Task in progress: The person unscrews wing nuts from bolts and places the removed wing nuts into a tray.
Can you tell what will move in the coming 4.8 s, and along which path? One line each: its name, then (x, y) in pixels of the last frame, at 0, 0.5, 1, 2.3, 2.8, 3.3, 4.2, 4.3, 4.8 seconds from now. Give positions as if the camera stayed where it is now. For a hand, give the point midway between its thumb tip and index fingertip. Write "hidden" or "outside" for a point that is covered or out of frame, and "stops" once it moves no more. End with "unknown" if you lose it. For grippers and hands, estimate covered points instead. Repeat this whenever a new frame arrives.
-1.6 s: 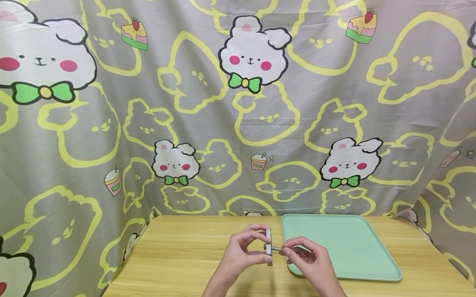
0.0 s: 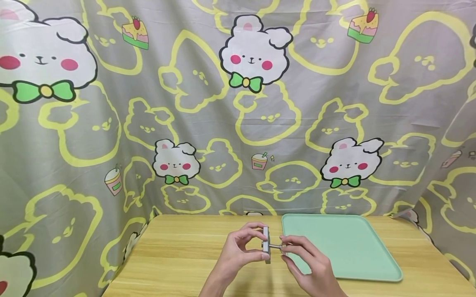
right hand: (282, 257) (286, 247) (289, 241) (285, 249) (285, 249) (285, 256) (282, 260) stops

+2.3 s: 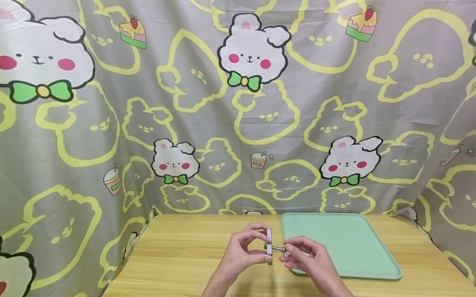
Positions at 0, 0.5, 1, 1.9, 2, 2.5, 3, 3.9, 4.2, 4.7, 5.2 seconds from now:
right hand: (285, 248) (285, 248) (284, 255) (282, 259) (282, 258) (281, 258) (282, 254) (284, 245) stops

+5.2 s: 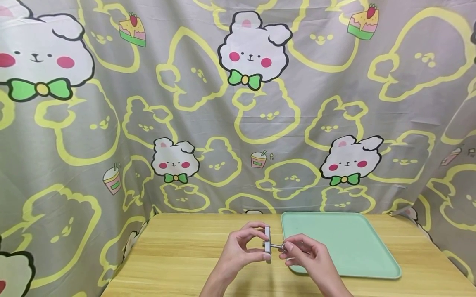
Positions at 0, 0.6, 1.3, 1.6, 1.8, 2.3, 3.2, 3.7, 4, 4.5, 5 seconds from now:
metal wing nut: (285, 247) (285, 249) (286, 249) (287, 249) (287, 249) (287, 249) (285, 248) (288, 245) (296, 241) (318, 240) (327, 247)
right hand: (285, 246) (285, 247) (285, 248) (285, 250) (284, 250) (285, 248) (283, 253) (288, 248) (295, 242) (315, 243) (324, 251)

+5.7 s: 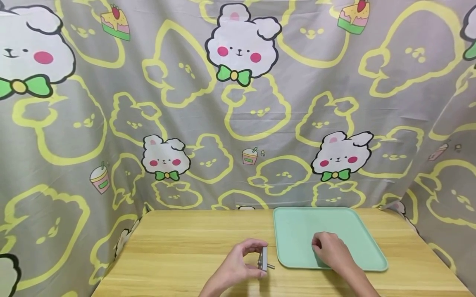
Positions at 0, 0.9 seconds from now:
gray metal plate with bolt: (264, 261) (284, 285)
left hand: (268, 263) (289, 288)
right hand: (316, 249) (325, 260)

